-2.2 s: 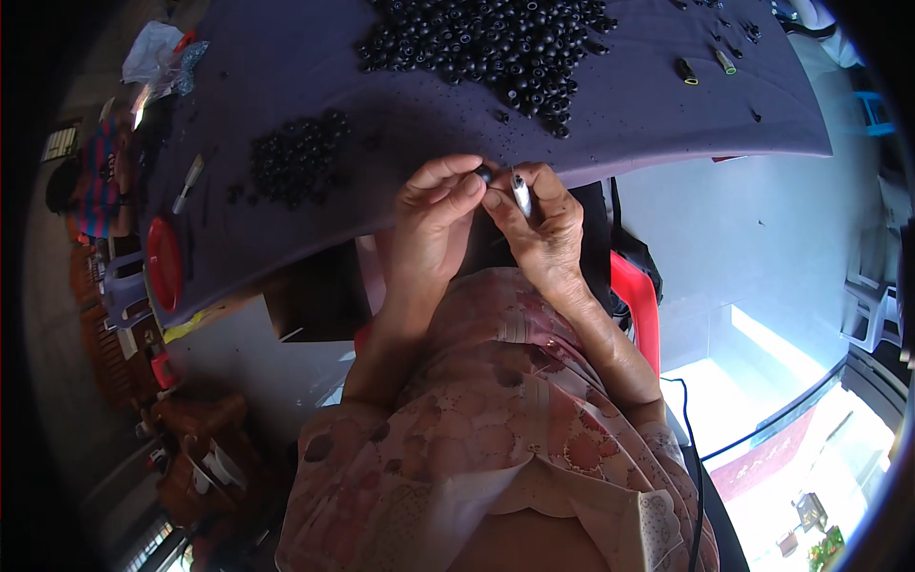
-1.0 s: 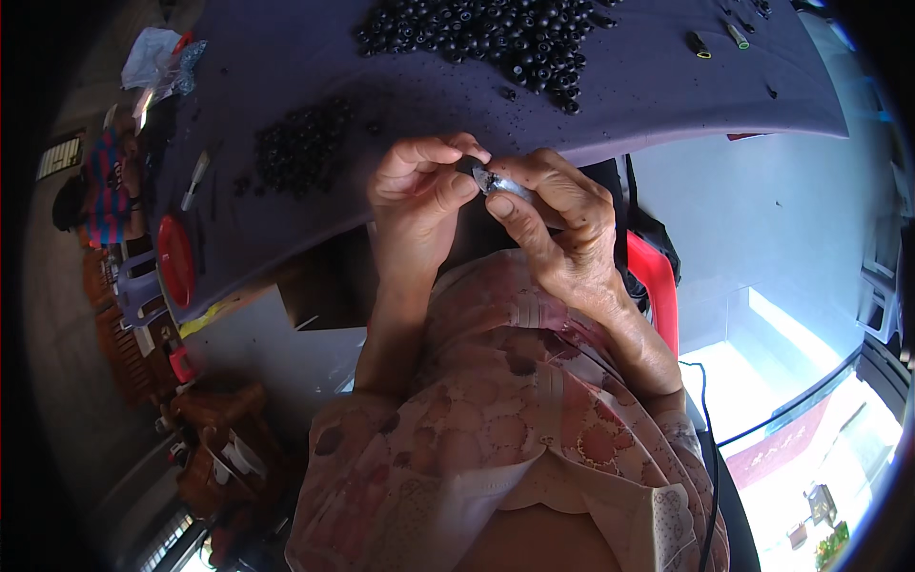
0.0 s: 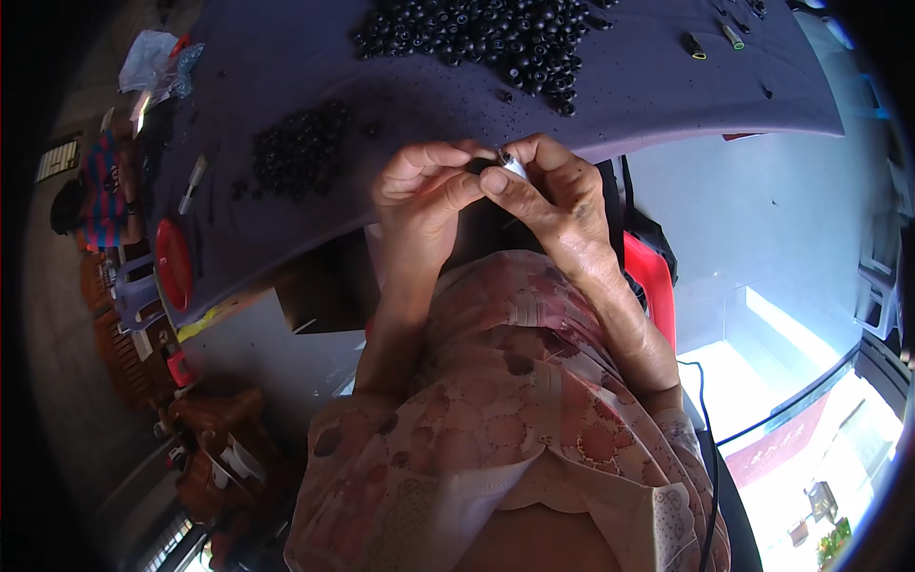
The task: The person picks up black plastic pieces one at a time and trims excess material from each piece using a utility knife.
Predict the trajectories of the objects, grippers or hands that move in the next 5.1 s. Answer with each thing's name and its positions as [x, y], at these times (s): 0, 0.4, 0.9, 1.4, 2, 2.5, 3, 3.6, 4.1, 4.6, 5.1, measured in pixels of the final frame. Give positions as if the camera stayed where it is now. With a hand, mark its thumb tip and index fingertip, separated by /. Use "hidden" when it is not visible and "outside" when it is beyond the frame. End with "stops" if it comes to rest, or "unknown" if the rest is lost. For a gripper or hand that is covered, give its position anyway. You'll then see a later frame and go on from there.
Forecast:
utility knife with silver handle: [512, 166] [515, 163] [513, 163] [545, 154] [524, 160] [520, 162] [519, 158] [526, 168] [532, 175] [512, 182] [505, 193]
black plastic piece: hidden hidden hidden hidden hidden [455, 63] [460, 97] [500, 162] [501, 171] [467, 164] [472, 171]
left hand: [479, 181]/[457, 157] [481, 189]/[462, 166] [346, 135]/[345, 122] [504, 104]/[512, 94] [229, 90]/[224, 78] [460, 68]/[460, 52] [450, 102]/[460, 84] [479, 168]/[481, 149] [492, 185]/[489, 159] [455, 185]/[447, 151] [464, 193]/[452, 161]
right hand: [492, 175]/[494, 168] [496, 174]/[497, 173] [500, 174]/[501, 174] [525, 164]/[525, 164] [512, 169]/[512, 168] [507, 175]/[507, 175] [503, 171]/[506, 169] [501, 178]/[510, 172] [505, 189]/[510, 175] [509, 196]/[500, 167] [491, 211]/[497, 183]

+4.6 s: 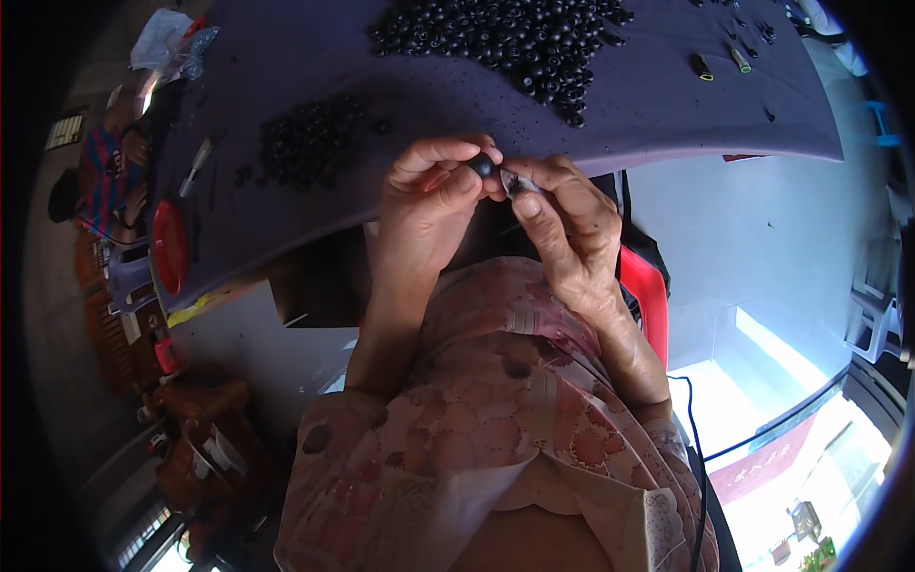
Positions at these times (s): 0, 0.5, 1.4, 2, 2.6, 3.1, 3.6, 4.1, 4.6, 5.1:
utility knife with silver handle: [523, 186] [516, 196] [517, 181] [518, 169] [529, 164] [534, 162] [526, 155] [516, 170] stops
black plastic piece: hidden hidden hidden hidden hidden [521, 80] [492, 132] [490, 143] stops
left hand: [468, 184]/[463, 151] [476, 193]/[468, 160] [483, 183]/[477, 150] [477, 182]/[473, 155] [452, 107]/[454, 94] [520, 85]/[519, 72] [478, 137]/[485, 107] [477, 155]/[481, 128] stops
right hand: [520, 198]/[511, 170] [502, 212]/[509, 185] [511, 195]/[507, 179] [498, 176]/[502, 174] [513, 172]/[518, 172] [516, 167]/[526, 171] [519, 172]/[519, 147] [510, 185]/[516, 161] [511, 183]/[513, 163] [509, 183]/[509, 166]

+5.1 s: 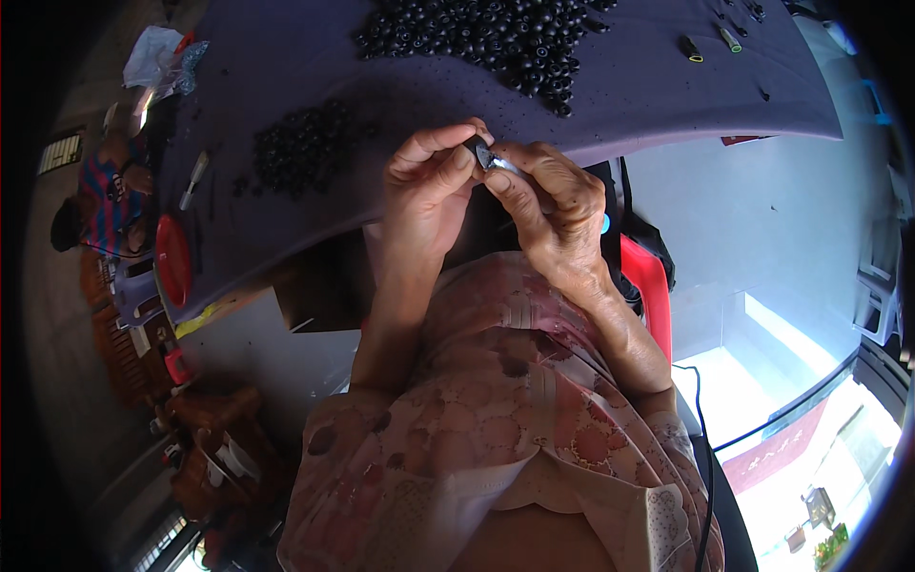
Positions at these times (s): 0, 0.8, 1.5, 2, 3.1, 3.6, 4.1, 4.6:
utility knife with silver handle: [500, 164] [519, 142] [526, 136] [525, 133] [505, 163] [504, 162] [504, 159] [513, 137]
black plastic piece: hidden hidden [517, 87] [500, 116] [481, 139] stops
left hand: [463, 157]/[461, 130] [415, 139]/[416, 119] [516, 95]/[516, 80] [491, 122]/[502, 95] [465, 154]/[468, 126] [465, 154]/[459, 130] [471, 155]/[466, 134] [465, 146]/[464, 125]
right hand: [496, 177]/[495, 160] [526, 141]/[508, 148] [532, 140]/[518, 139] [530, 139]/[518, 135] [502, 178]/[504, 158] [499, 175]/[497, 160] [500, 169]/[496, 155] [500, 137]/[501, 142]

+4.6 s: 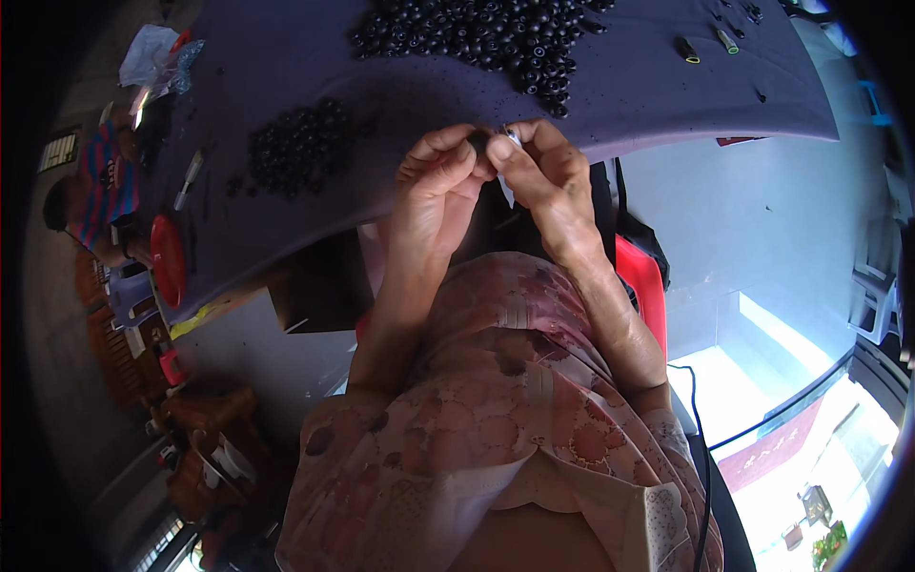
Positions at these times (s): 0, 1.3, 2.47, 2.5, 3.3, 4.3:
utility knife with silver handle: [512, 139] [553, 136] [513, 156] [511, 159] [510, 164] [521, 140]
black plastic piece: hidden [537, 80] [481, 127] [480, 129] [481, 141] [484, 140]
left hand: [463, 148]/[462, 126] [534, 87]/[537, 68] [472, 140]/[468, 111] [471, 143]/[467, 114] [472, 155]/[464, 131] [474, 157]/[467, 133]
right hand: [499, 139]/[499, 144] [533, 141]/[538, 139] [505, 169]/[510, 144] [504, 171]/[509, 146] [499, 178]/[501, 157] [493, 141]/[495, 152]

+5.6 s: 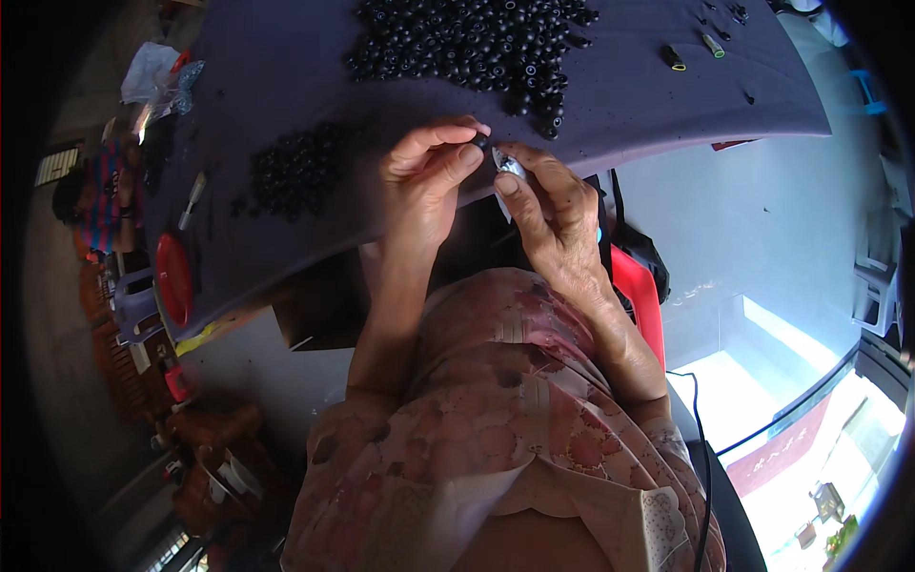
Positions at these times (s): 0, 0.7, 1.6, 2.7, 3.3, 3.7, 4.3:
utility knife with silver handle: [510, 167] [503, 176] [506, 161] [525, 151] [508, 169] [509, 175] [501, 175]
black plastic piece: [479, 142] [475, 154] [461, 151] hidden hidden hidden hidden
black plastic piece: hidden hidden hidden [522, 104] [486, 148] [485, 154] [477, 156]
left hand: [475, 154]/[466, 128] [474, 168]/[462, 137] [454, 163]/[441, 128] [513, 110]/[515, 92] [478, 161]/[472, 133] [480, 170]/[474, 142] [477, 168]/[468, 139]
right hand: [503, 178]/[507, 153] [494, 190]/[495, 165] [513, 161]/[486, 157] [525, 156]/[512, 149] [508, 183]/[510, 161] [507, 189]/[505, 168] [498, 189]/[495, 164]

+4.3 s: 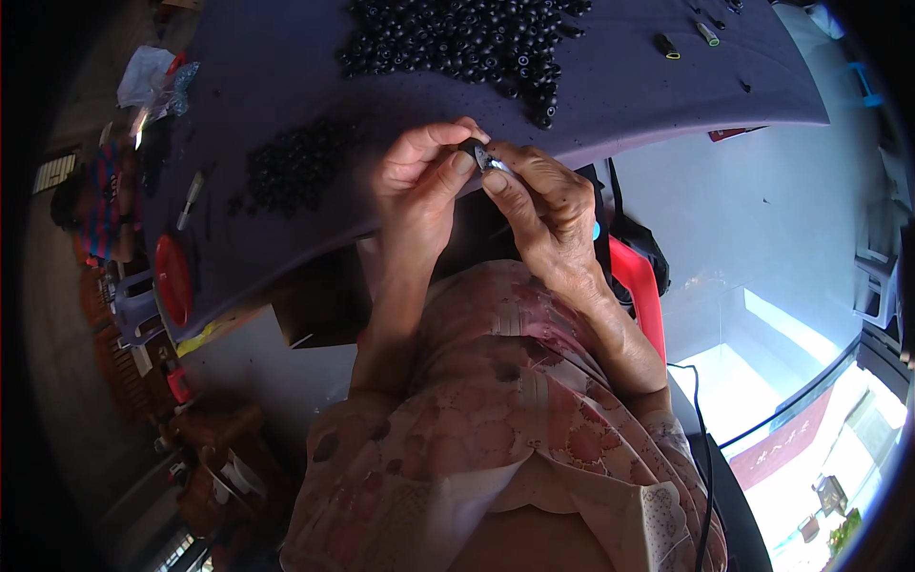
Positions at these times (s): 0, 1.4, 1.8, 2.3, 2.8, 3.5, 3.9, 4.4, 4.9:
utility knife with silver handle: [495, 164] [491, 172] [491, 166] [502, 162] [490, 176] [490, 176] [487, 173] [496, 157] [497, 146]
black plastic piece: hidden [537, 129] [520, 126] [466, 144] [464, 152] [462, 156] [463, 156] [464, 155] hidden
left hand: [469, 158]/[460, 130] [552, 134]/[544, 117] [527, 129]/[524, 110] [454, 156]/[449, 129] [456, 172]/[444, 142] [456, 175]/[445, 146] [456, 174]/[443, 149] [453, 169]/[444, 147] [382, 154]/[386, 141]
right hand: [491, 178]/[488, 154] [491, 188]/[480, 172] [489, 180]/[479, 168] [496, 172]/[494, 155] [487, 188]/[488, 167] [486, 188]/[484, 168] [483, 186]/[479, 169] [498, 163]/[481, 159] [498, 154]/[486, 156]

